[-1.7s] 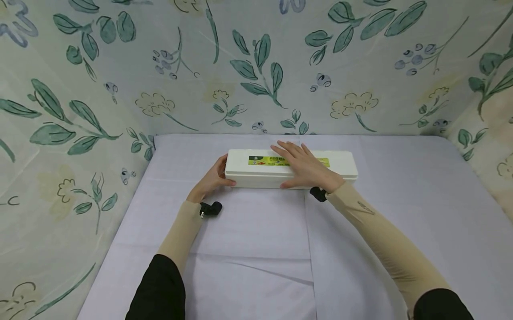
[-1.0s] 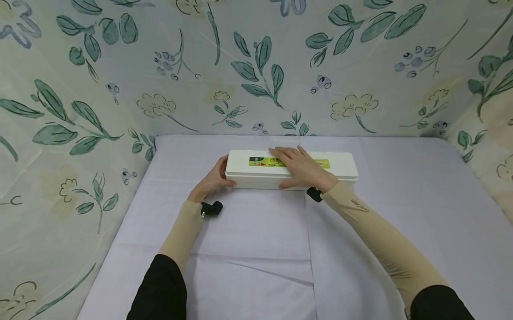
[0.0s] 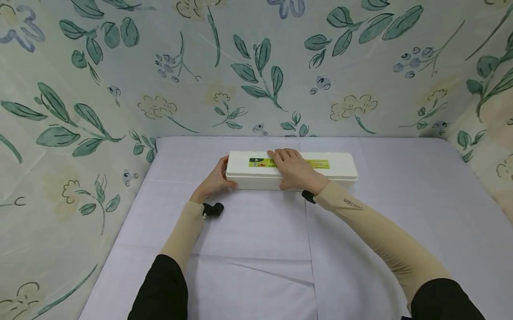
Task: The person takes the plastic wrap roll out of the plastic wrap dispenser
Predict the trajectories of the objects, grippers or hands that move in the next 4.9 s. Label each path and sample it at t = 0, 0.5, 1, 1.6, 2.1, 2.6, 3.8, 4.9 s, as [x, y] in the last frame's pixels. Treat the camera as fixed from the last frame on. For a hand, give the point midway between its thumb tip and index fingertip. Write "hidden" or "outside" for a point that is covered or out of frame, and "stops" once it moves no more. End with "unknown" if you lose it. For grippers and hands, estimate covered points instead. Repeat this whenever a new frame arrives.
white dispenser lid with yellow-green label: [292, 164] [291, 163] [293, 160] [292, 160] [292, 161] [292, 157] [301, 153] [319, 153]
right hand: [279, 168] [278, 165] [278, 161] [280, 163] [279, 164] [278, 161] [288, 156] [304, 155]

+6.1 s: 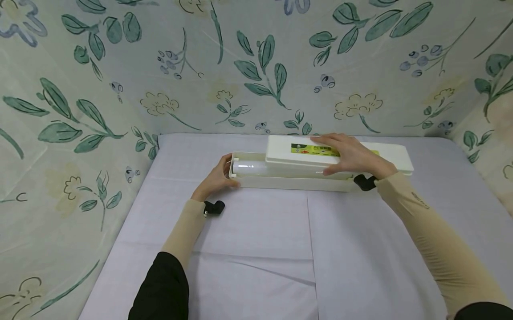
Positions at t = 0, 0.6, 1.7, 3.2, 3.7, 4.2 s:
white dispenser lid with yellow-green label: [338, 155] [347, 154] [362, 156] [379, 158] [386, 159] [392, 161]
right hand: [323, 155] [330, 155] [345, 154] [360, 155] [366, 155] [373, 156]

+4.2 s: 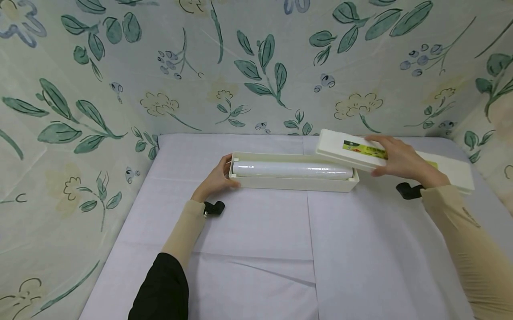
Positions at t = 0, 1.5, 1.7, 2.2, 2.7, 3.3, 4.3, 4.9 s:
white dispenser lid with yellow-green label: [393, 160] [413, 165] [416, 166] [422, 168] [426, 170] [432, 173] [435, 180] [435, 184]
right hand: [374, 155] [396, 158] [400, 159] [405, 160] [410, 162] [416, 163] [423, 171] [423, 176]

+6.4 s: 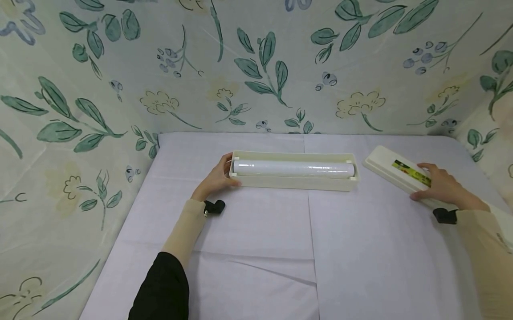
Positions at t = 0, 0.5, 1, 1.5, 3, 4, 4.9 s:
right hand: [422, 180] [418, 164] [403, 154] [378, 153] [332, 161] [304, 167] [291, 168]

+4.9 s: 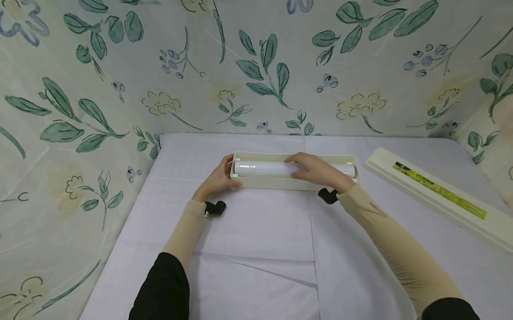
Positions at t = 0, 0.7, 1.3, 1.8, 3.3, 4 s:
plastic wrap roll: [294, 169] [294, 169] [294, 169] [295, 168] [307, 160] [323, 162]
right hand: [292, 169] [288, 170] [285, 169] [284, 169] [296, 160] [310, 161]

